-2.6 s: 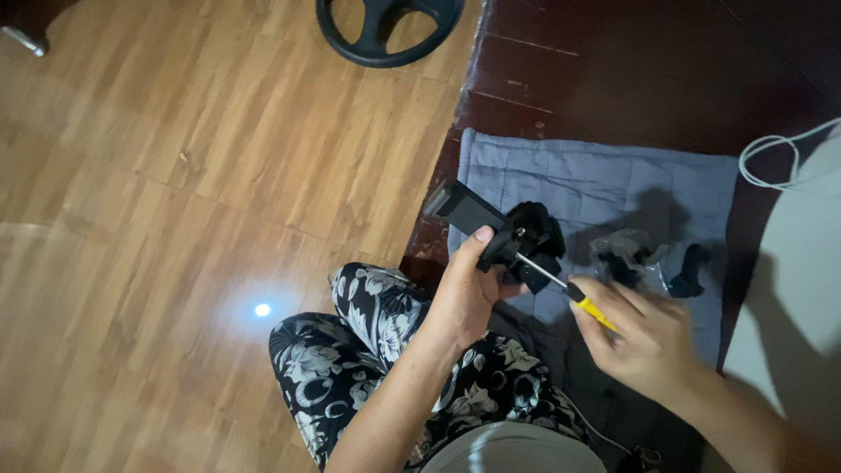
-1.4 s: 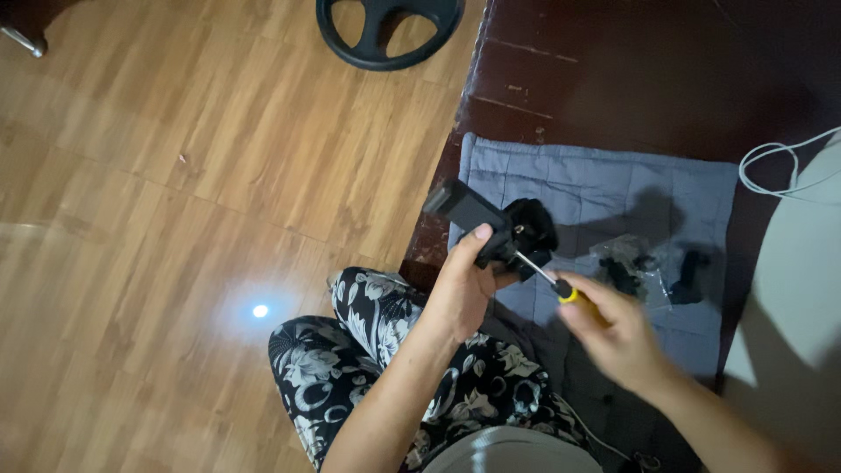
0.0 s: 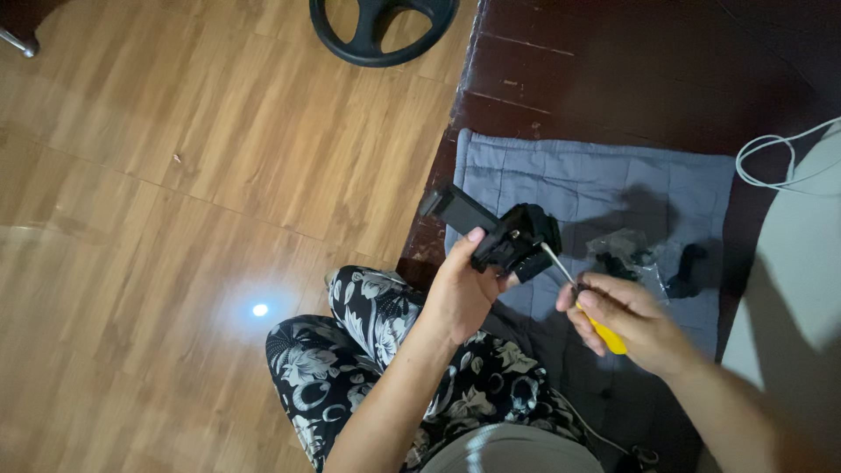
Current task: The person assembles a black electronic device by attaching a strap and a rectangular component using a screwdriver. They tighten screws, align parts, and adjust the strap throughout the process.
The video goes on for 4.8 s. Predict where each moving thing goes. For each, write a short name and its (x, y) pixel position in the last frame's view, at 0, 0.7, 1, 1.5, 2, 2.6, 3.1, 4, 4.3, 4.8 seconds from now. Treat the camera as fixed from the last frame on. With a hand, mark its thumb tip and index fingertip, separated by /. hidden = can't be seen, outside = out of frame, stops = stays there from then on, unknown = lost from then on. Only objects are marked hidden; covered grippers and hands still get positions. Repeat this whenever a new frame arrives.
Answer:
black phone holder with head strap: (498, 238) (501, 240) (502, 242) (506, 242) (523, 279) (530, 251) (526, 241) (523, 256) (519, 254) (528, 245)
yellow-handled screwdriver: (583, 297) (565, 310) (569, 312) (575, 286) (547, 239) (595, 217) (582, 199) (577, 203) (565, 219) (575, 232)
left hand: (474, 234)/(498, 228) (475, 232)/(506, 228) (480, 232)/(517, 233) (487, 239)/(521, 237) (516, 267)/(536, 262) (524, 280)/(531, 250) (520, 265)/(507, 234) (529, 275)/(517, 247) (522, 271)/(519, 270) (524, 275)/(533, 275)
right hand: (586, 295)/(559, 309) (570, 301)/(538, 310) (575, 300)/(541, 311) (554, 304)/(575, 283) (516, 265)/(502, 238) (547, 238)/(548, 225) (535, 220)/(545, 196) (535, 216)/(533, 169) (535, 242)/(540, 160) (540, 257)/(553, 164)

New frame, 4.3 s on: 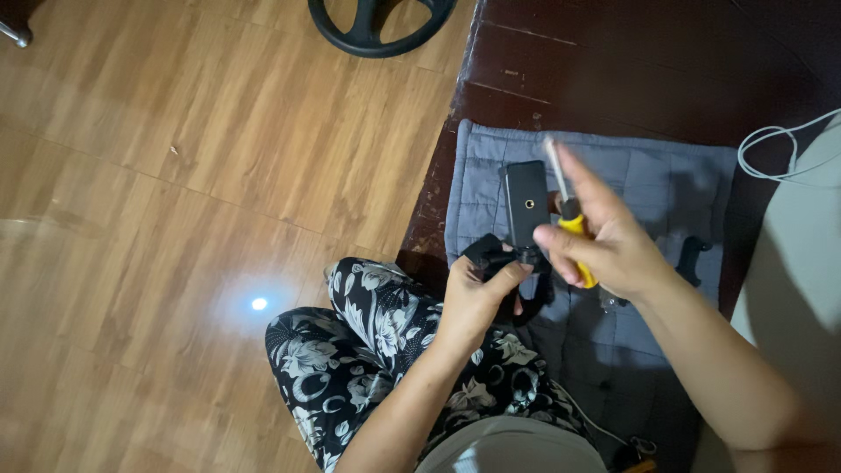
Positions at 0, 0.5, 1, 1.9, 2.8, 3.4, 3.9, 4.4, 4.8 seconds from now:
black phone holder with head strap: (523, 248) (532, 240) (540, 238) (553, 252) (560, 261) (557, 264) (555, 263) (508, 244) (486, 237)
yellow-handled screwdriver: (570, 213) (580, 227) (588, 232) (599, 230) (603, 246) (612, 227) (604, 235) (628, 281) (596, 283)
left hand: (525, 265)/(522, 265) (528, 269)/(537, 270) (539, 310)/(487, 216) (558, 307)/(543, 255) (567, 322)/(546, 301) (565, 320)/(531, 267) (567, 311)/(537, 247) (528, 277)/(499, 249) (516, 260)/(463, 227)
right hand: (540, 236)/(545, 154) (545, 251)/(558, 158) (552, 260)/(562, 166) (583, 220)/(553, 191) (589, 227)/(556, 188) (579, 240)/(565, 173) (576, 252)/(575, 178) (596, 304)/(596, 238) (605, 314)/(601, 274)

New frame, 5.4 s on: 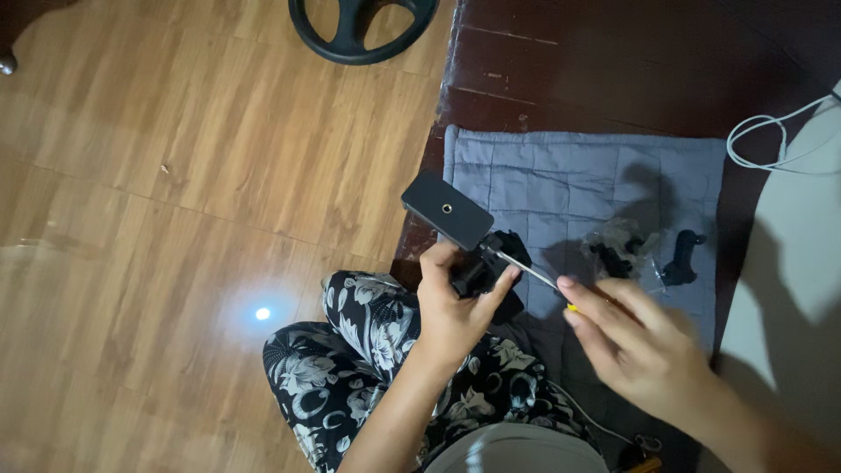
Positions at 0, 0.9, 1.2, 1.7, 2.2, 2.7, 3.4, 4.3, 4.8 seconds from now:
black phone holder with head strap: (476, 247) (484, 254) (485, 256) (487, 270) (477, 261) (469, 261) (479, 264) stops
yellow-handled screwdriver: (568, 297) (562, 305) (574, 301) (587, 300) (575, 307) (558, 311) (562, 312) (573, 325) (566, 324)
left hand: (514, 270)/(463, 244) (470, 261)/(472, 249) (464, 273)/(473, 240) (484, 285)/(485, 227) (473, 274)/(488, 222) (467, 269)/(483, 228) (484, 284)/(502, 265) (480, 290)/(504, 241) (435, 293)/(509, 239)
right hand: (568, 321)/(568, 299) (561, 327)/(562, 291) (576, 315)/(577, 283) (584, 313)/(583, 280) (572, 329)/(581, 299) (559, 333)/(566, 304) (557, 339)/(557, 303) (579, 328)/(556, 325) (577, 333)/(552, 319)

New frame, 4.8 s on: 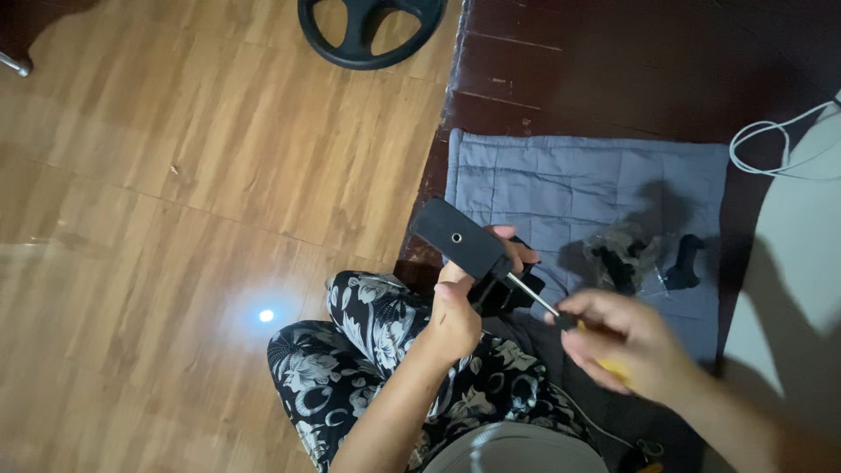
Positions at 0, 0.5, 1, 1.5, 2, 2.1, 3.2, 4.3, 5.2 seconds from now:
black phone holder with head strap: (484, 260) (486, 258) (489, 258) (487, 257) (484, 258) (484, 258) (485, 261) (490, 259) (512, 234)
yellow-handled screwdriver: (569, 323) (576, 307) (581, 309) (580, 310) (575, 308) (575, 308) (562, 313) (556, 328) (552, 256)
left hand: (438, 290)/(511, 238) (443, 292)/(517, 257) (427, 276)/(513, 224) (438, 278)/(508, 224) (427, 279)/(502, 225) (429, 280)/(504, 225) (459, 289)/(506, 249) (488, 273)/(514, 250) (516, 302)/(556, 288)
right hand: (580, 331)/(555, 318) (574, 329)/(580, 295) (577, 330)/(584, 297) (578, 326)/(586, 295) (575, 325)/(581, 296) (573, 324)/(581, 296) (556, 336)/(558, 302) (553, 312)/(564, 354) (564, 221)/(538, 247)

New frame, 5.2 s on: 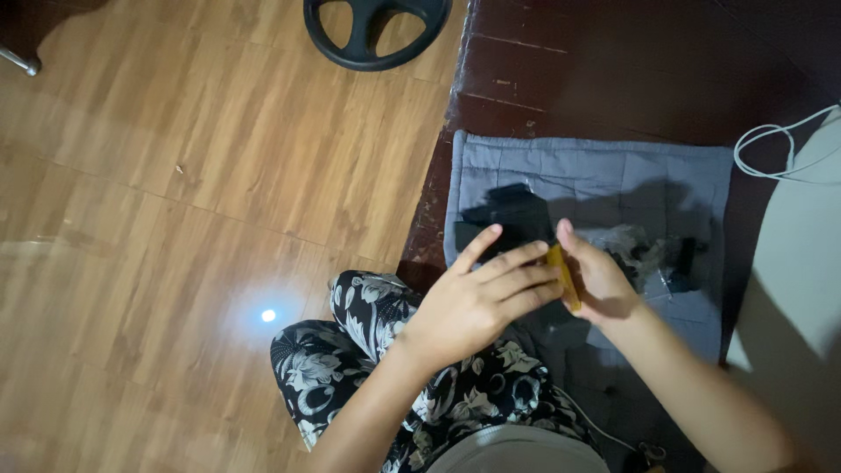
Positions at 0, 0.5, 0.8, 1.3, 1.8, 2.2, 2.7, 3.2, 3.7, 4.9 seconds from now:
black phone holder with head strap: (515, 234) (531, 232) (527, 248) (504, 234) (516, 224) (529, 217) (528, 221) (520, 249) (539, 221) (508, 221)
yellow-handled screwdriver: (555, 256) (568, 227) (567, 231) (570, 256) (568, 270) (565, 287) stops
left hand: (518, 300)/(557, 286) (513, 306)/(552, 289) (502, 253)/(485, 229) (496, 223)/(484, 206) (504, 224)/(493, 200) (497, 240)/(479, 217) (484, 258)/(509, 200) (497, 251)/(511, 216) (507, 254)/(516, 176) (488, 189)/(482, 188)
right hand: (567, 223)/(541, 248) (538, 238)/(535, 224) (530, 239)/(533, 232) (557, 257)/(562, 252) (555, 221)/(532, 195) (660, 163)/(613, 128) (636, 180)/(608, 166) (563, 218)/(539, 132) (592, 70)/(626, 60) (509, 324)/(573, 270)

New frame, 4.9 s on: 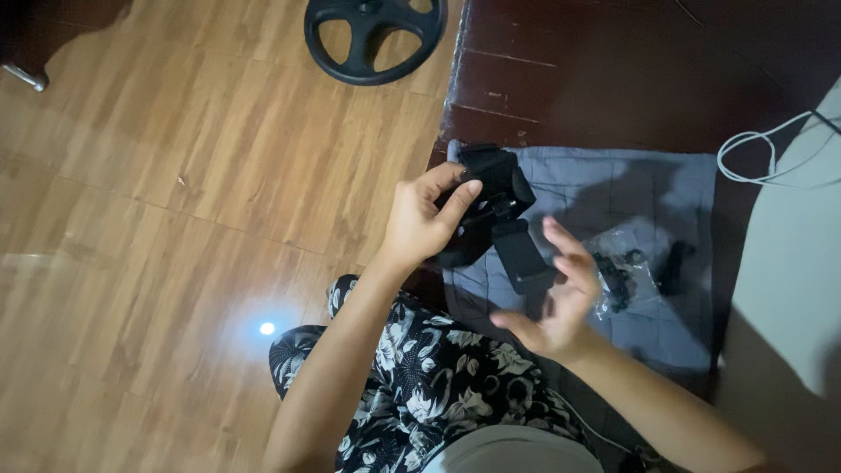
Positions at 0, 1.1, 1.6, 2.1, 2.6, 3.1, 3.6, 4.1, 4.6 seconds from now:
black phone holder with head strap: (497, 217) (504, 232) (506, 246) (516, 233) (513, 222) (504, 218) (498, 235) (494, 231) (507, 223)
left hand: (477, 186)/(472, 185) (488, 198)/(475, 203) (497, 206)/(494, 198) (495, 223)/(497, 220) (495, 230)/(498, 221) (483, 206)/(484, 197) (479, 181)/(493, 185) (467, 191)/(477, 180) (486, 219)/(493, 208)
right hand: (496, 314)/(557, 259) (536, 299)/(511, 286) (495, 317)/(502, 295) (513, 280)/(512, 253) (513, 244)/(516, 218) (508, 255)/(511, 220) (511, 289)/(517, 289) (514, 286)/(529, 272) (511, 219)/(518, 203)

